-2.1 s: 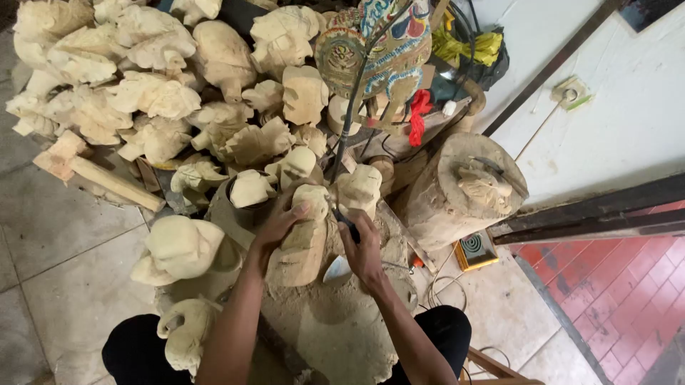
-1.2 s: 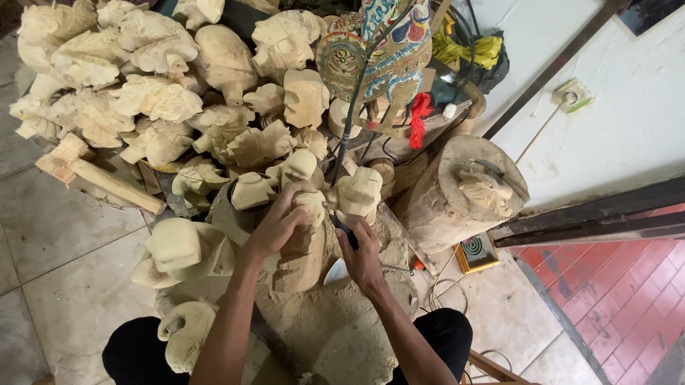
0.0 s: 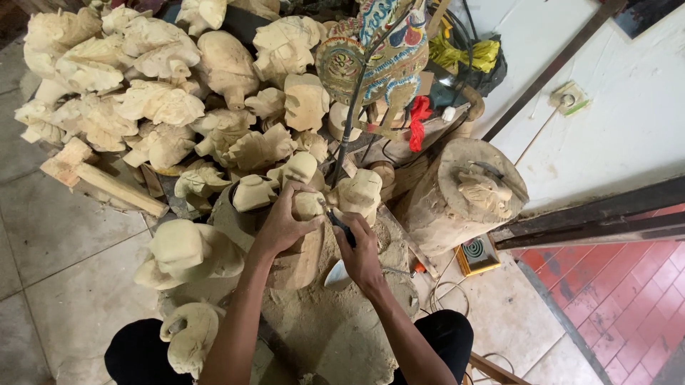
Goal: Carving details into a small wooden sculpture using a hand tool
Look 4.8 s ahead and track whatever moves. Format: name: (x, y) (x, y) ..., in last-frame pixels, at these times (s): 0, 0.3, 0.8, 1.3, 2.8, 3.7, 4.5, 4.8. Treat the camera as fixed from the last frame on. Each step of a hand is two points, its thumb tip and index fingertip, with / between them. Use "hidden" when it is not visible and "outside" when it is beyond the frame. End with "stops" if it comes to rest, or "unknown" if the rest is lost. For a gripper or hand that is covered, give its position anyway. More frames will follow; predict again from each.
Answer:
pale wooden puppet head carving: (301, 242) (299, 241) (300, 241) (302, 239) (302, 239) (304, 240) (317, 238) (317, 237)
left hand: (322, 220)/(313, 192) (322, 218)/(312, 191) (294, 191)/(306, 189) (300, 189)/(312, 189) stops

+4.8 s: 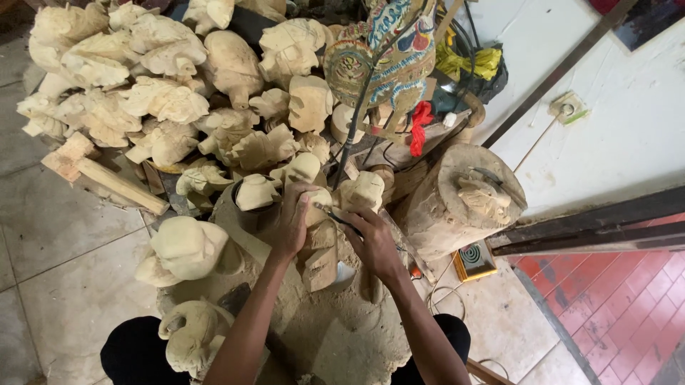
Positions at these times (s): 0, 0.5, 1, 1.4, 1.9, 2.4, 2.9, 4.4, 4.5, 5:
black corded rotary carving tool: (344, 221) (348, 220) (346, 223) (348, 220) (346, 218) (349, 216) (348, 224) (428, 216) (419, 226) (356, 228)
right hand: (340, 228)/(337, 220) (344, 222)/(341, 216) (340, 226)/(339, 215) (338, 221)/(337, 209) (338, 221)/(336, 214) (339, 217)/(339, 208) (339, 226)/(339, 217) (417, 220)/(405, 209) (413, 226)/(394, 215) (349, 239)/(350, 224)

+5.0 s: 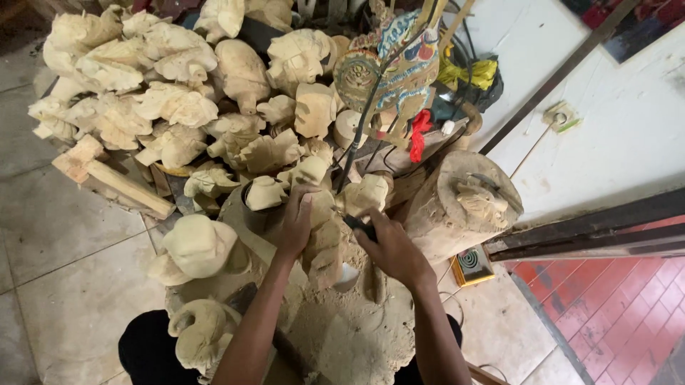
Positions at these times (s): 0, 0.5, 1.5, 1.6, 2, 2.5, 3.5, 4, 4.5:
black corded rotary carving tool: (361, 226) (381, 267) (352, 226) (353, 226) (355, 225) (351, 226) stops
right hand: (353, 236)/(354, 222) (375, 282)/(374, 243) (343, 241)/(349, 220) (345, 239)/(348, 219) (352, 232)/(355, 220) (348, 235)/(350, 222) (345, 245)/(345, 229) (352, 249)/(353, 225) (356, 259)/(352, 227)

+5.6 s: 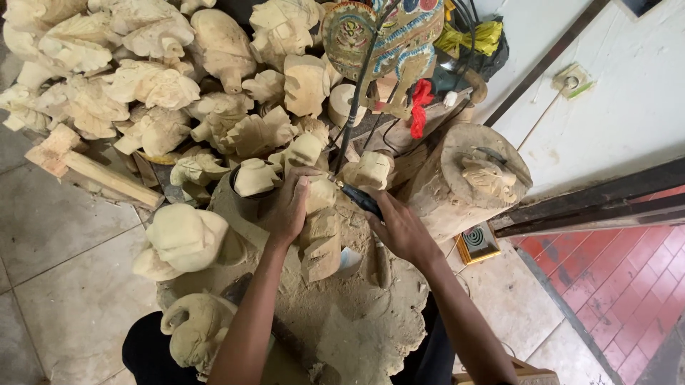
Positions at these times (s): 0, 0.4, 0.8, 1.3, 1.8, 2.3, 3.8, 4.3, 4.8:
black corded rotary carving tool: (363, 200) (357, 208) (355, 208) (354, 207) (356, 210) (353, 216) (349, 215) stops
right hand: (365, 218)/(364, 199) (361, 216)/(352, 200) (360, 217)/(351, 206) (359, 218)/(350, 206) (359, 221)/(350, 210) (355, 226)/(349, 213) (351, 223)/(343, 207) (354, 224)/(342, 207) (353, 221)/(350, 214)

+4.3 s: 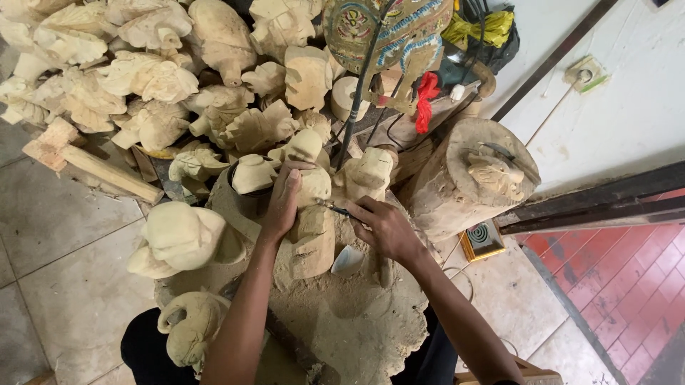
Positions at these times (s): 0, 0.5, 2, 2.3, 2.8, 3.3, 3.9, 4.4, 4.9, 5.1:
black corded rotary carving tool: (349, 213) (351, 210) (346, 197) (345, 197) (348, 195) (348, 196) (347, 194) (345, 199) (348, 196) (353, 192)
left hand: (293, 170)/(314, 169) (301, 172)/(318, 172) (333, 207)/(315, 171) (336, 206)/(315, 169) (340, 203)/(320, 169) (340, 202)/(320, 168) (338, 200)/(318, 168) (340, 205)/(320, 169) stops
right hand: (354, 223)/(342, 205) (353, 220)/(350, 214) (346, 207)/(341, 194) (348, 207)/(337, 194) (349, 205)/(343, 198) (350, 206)/(343, 197) (352, 203)/(338, 192) (348, 208)/(332, 195) (350, 205)/(338, 190) (351, 202)/(345, 190)

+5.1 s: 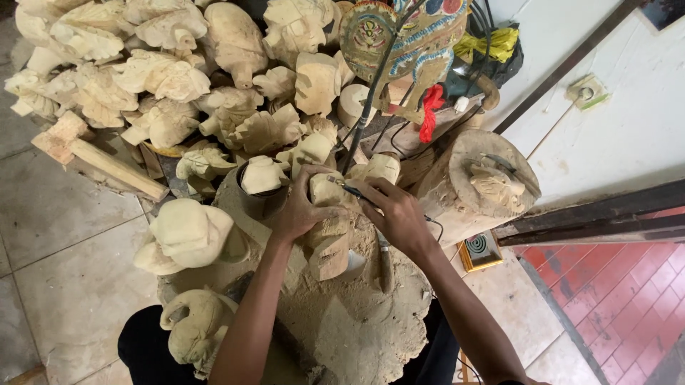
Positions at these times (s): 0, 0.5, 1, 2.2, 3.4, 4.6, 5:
right hand: (360, 206)/(354, 194) (357, 210)/(350, 200) (353, 213)/(347, 202) (354, 214)/(344, 200) (351, 210)/(344, 200) (353, 214)/(348, 206) (356, 214)/(351, 208)

